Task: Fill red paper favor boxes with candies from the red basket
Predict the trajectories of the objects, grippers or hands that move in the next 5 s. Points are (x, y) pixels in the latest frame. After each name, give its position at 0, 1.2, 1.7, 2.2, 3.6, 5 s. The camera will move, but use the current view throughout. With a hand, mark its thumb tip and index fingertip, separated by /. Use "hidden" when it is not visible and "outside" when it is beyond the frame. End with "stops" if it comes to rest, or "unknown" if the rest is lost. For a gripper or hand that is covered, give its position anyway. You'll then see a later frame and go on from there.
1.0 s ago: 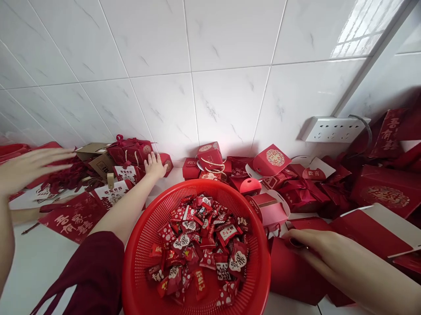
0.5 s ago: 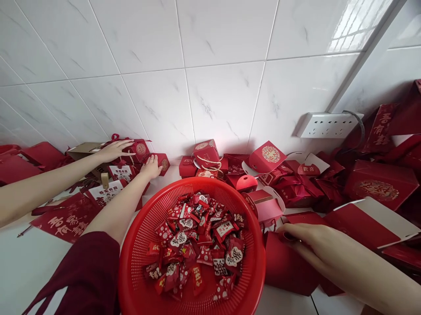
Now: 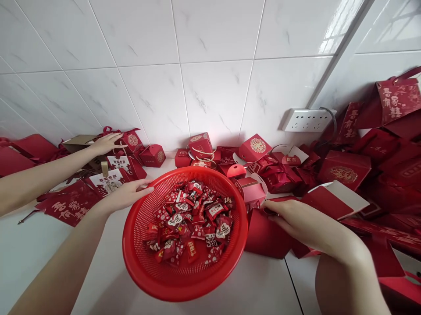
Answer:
red plastic basket of candies: (185, 232) (178, 220) (174, 215) stops
red floral paper gift bag: (268, 233) (285, 233) (279, 242) (286, 237) hidden outside
right hand: (273, 211)/(266, 218) (296, 212)/(287, 209) (283, 225)/(274, 212) (303, 220)/(291, 219) unknown

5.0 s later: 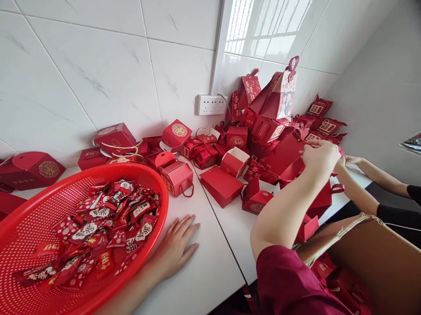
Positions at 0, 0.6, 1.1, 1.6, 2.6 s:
red floral paper gift bag: (284, 156) (266, 158) (257, 169) stops
left hand: (195, 243)/(200, 225) (195, 243)/(200, 226) (195, 244)/(201, 226) (195, 248)/(200, 228) (193, 253)/(200, 231)
right hand: (309, 148)/(312, 141) (285, 151)/(282, 148) (274, 157)/(273, 156) (218, 147)/(214, 147) (201, 138)/(205, 134)

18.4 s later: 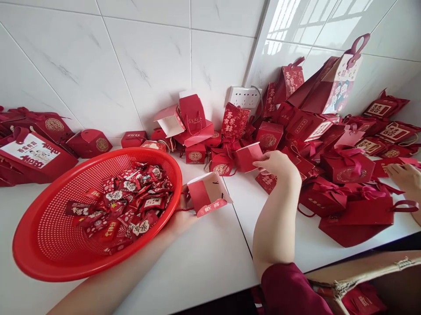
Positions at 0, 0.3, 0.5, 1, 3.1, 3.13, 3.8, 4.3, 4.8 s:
red favor box with rope handle: hidden hidden hidden (205, 180) (194, 191) (194, 191) (193, 190) (200, 189) (199, 194)
red favor box with white label: (249, 157) (250, 170) (245, 170) (252, 177) stops
right hand: (256, 165)/(258, 164) (251, 160)/(249, 164) (217, 189)/(224, 201) (208, 183)/(202, 181) (199, 195)/(195, 204) (199, 195)/(195, 204) (194, 192)/(189, 197) (204, 168)/(196, 171) (194, 192)/(190, 179)

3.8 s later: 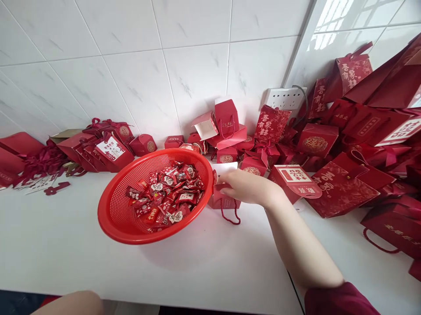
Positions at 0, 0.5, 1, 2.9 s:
red favor box with rope handle: (224, 186) (231, 185) (231, 191) (219, 194)
right hand: (226, 189)/(220, 193) (237, 165)/(228, 168) (227, 187)/(223, 174) (198, 187)/(189, 184)

